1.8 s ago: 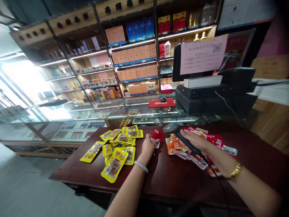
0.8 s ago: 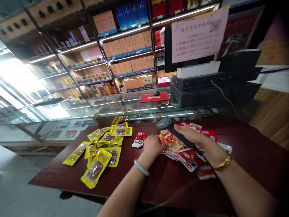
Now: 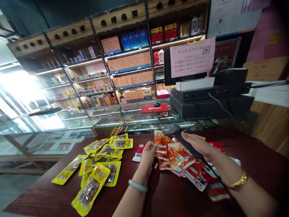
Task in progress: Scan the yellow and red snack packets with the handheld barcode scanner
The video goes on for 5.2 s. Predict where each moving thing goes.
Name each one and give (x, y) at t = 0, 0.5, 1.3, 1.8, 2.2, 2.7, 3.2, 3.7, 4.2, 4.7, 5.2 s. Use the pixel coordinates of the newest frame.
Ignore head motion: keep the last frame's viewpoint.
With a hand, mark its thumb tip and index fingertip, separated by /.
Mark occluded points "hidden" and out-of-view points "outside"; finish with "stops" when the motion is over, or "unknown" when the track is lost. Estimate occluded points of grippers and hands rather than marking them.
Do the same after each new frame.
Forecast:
handheld barcode scanner: (179, 137) (177, 138) (175, 142) (176, 141) (177, 141) (176, 142) (176, 142) (176, 143) (175, 145) (173, 147) (178, 139)
orange snack packet: (160, 142) (146, 143) (128, 160) stops
orange snack packet: hidden (156, 153) (161, 151) (155, 142) (133, 149) stops
orange snack packet: (177, 157) (177, 157) (177, 157) (177, 157) (177, 157) (164, 151) (150, 141) (120, 142) (124, 144) stops
orange snack packet: hidden hidden hidden hidden hidden (159, 161) (159, 161) (159, 161) (161, 161) (155, 150) (144, 155)
left hand: (159, 142)/(155, 148) (145, 143)/(145, 146) (160, 156)/(151, 151) (157, 147)/(151, 147) (156, 146)/(150, 139) (163, 153)/(156, 146) (149, 141)/(146, 141) (134, 137)/(135, 140) (158, 151)/(154, 151) (147, 138)/(152, 143) (134, 138)/(132, 135)
right hand: (180, 132)/(183, 144) (178, 134)/(181, 146) (175, 137)/(178, 147) (176, 137)/(177, 147) (177, 135)/(179, 146) (176, 137)/(180, 148) unknown

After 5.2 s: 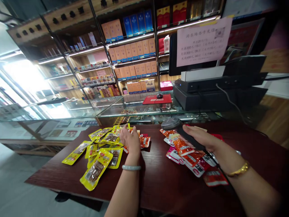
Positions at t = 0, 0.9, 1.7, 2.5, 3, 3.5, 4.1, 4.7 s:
red and white snack packet: hidden (167, 133) (156, 126) (162, 132) (166, 141) (144, 125) (129, 137) (129, 137)
orange snack packet: hidden hidden (163, 146) (163, 146) (156, 140) (149, 134) (155, 134) (151, 133)
left hand: (136, 127)/(133, 125) (174, 132)/(172, 137) (149, 127)/(147, 131) (150, 127)/(142, 123) (170, 147)/(159, 144) (142, 125)/(144, 131) (151, 130)/(148, 128) (146, 130)/(145, 127)
right hand: (181, 126)/(183, 137) (183, 123)/(185, 134) (186, 122)/(187, 132) (184, 123)/(187, 135) (184, 123)/(186, 135) (184, 123)/(187, 136) (182, 124)/(185, 137) (182, 125)/(185, 138)

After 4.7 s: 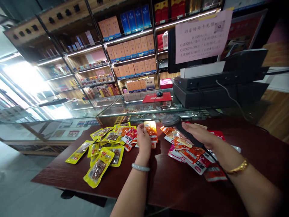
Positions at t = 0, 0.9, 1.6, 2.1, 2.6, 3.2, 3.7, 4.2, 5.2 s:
handheld barcode scanner: (179, 127) (177, 129) (173, 130) (179, 124) (181, 124) (177, 127) (179, 125) stops
orange snack packet: (151, 131) (156, 134) (155, 134) (146, 136) (146, 136) (146, 136) (146, 136) (146, 136) hidden
orange snack packet: (168, 131) (168, 131) (168, 131) (168, 131) (166, 125) (151, 126) (145, 132) (146, 127) (146, 127)
red and white snack packet: hidden hidden hidden hidden hidden hidden (172, 136) (171, 135) (137, 124)
left hand: (146, 129)/(145, 126) (149, 129)/(148, 125) (150, 130)/(149, 125) (159, 127)/(154, 122) (166, 126)/(160, 123) (147, 125)/(146, 127) (135, 126)/(142, 129) (167, 135)/(165, 137) (137, 126)/(134, 125)
right hand: (181, 122)/(184, 135) (179, 125)/(181, 136) (175, 128)/(172, 134) (182, 120)/(182, 130) (181, 120)/(182, 129) (177, 125)/(178, 133) (180, 121)/(182, 131) stops

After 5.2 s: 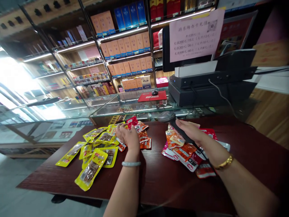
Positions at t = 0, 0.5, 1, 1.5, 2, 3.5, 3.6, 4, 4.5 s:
handheld barcode scanner: (173, 124) (182, 126) (186, 131) (186, 132) (185, 132) (180, 138) (181, 138) (187, 132) (190, 130)
orange snack packet: (174, 137) (174, 137) (164, 128) (161, 125) (164, 126) (135, 123) stops
orange snack packet: hidden hidden (174, 133) (174, 133) (163, 139) (151, 126) (146, 123) (133, 132) (133, 132)
left hand: (132, 126)/(128, 125) (175, 141)/(167, 140) (164, 130)/(158, 132) (162, 129)/(158, 130) (164, 129)/(158, 130) (148, 123)/(149, 127) (139, 123)/(143, 124) (170, 129)/(165, 126) (177, 134)/(172, 133)
right hand: (175, 120)/(176, 129) (183, 124)/(182, 134) (189, 128)/(187, 137) (191, 129)/(188, 140) (188, 131)/(187, 140) (183, 136)/(184, 146) (184, 135)/(185, 145) (191, 130)/(188, 140) (193, 127)/(190, 137)

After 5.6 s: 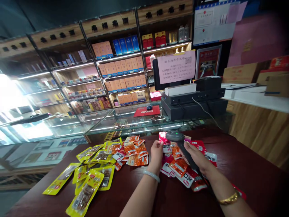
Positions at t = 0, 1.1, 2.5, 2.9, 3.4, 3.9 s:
handheld barcode scanner: (181, 143) (183, 144) (189, 148) (186, 149) (184, 152) (201, 162)
red and white snack packet: (165, 142) (121, 152) (121, 152) (121, 152) hidden hidden
orange snack packet: (177, 153) (166, 142) (130, 152) (130, 152) hidden hidden
pink snack packet: hidden hidden (175, 145) (166, 135) (142, 143) (137, 157)
orange snack packet: (179, 166) (179, 166) (179, 166) (179, 166) (179, 166) (181, 161)
left hand: (164, 141)/(162, 145) (168, 143)/(166, 145) (171, 140)/(169, 142) (161, 136)/(159, 139) (137, 145)/(133, 148) (184, 166)/(172, 160)
right hand: (183, 141)/(183, 151) (184, 141)/(186, 152) (193, 143)/(191, 157) (189, 147)/(186, 155) (187, 151)/(187, 160) (205, 163)/(204, 174)

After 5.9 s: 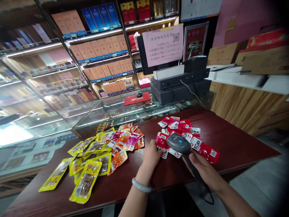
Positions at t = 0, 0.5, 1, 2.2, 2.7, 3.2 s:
handheld barcode scanner: (185, 152) (182, 154) (181, 154) (199, 155) (201, 156) (186, 160)
red and white snack packet: (163, 143) (136, 144) (122, 154) stops
pink snack packet: hidden (159, 142) (162, 139) (132, 160) stops
red and white snack packet: hidden hidden hidden (175, 148) (178, 146) (156, 150)
left hand: (164, 150)/(157, 146) (138, 150)/(130, 145) (162, 146)/(155, 142) (174, 150)/(164, 143) (185, 153)/(170, 142) (157, 158)/(150, 147)
right hand: (188, 153)/(180, 148) (187, 155)/(178, 149) (184, 154)/(177, 148) (203, 155)/(193, 150) (206, 155)/(196, 150) (188, 161)/(179, 154)

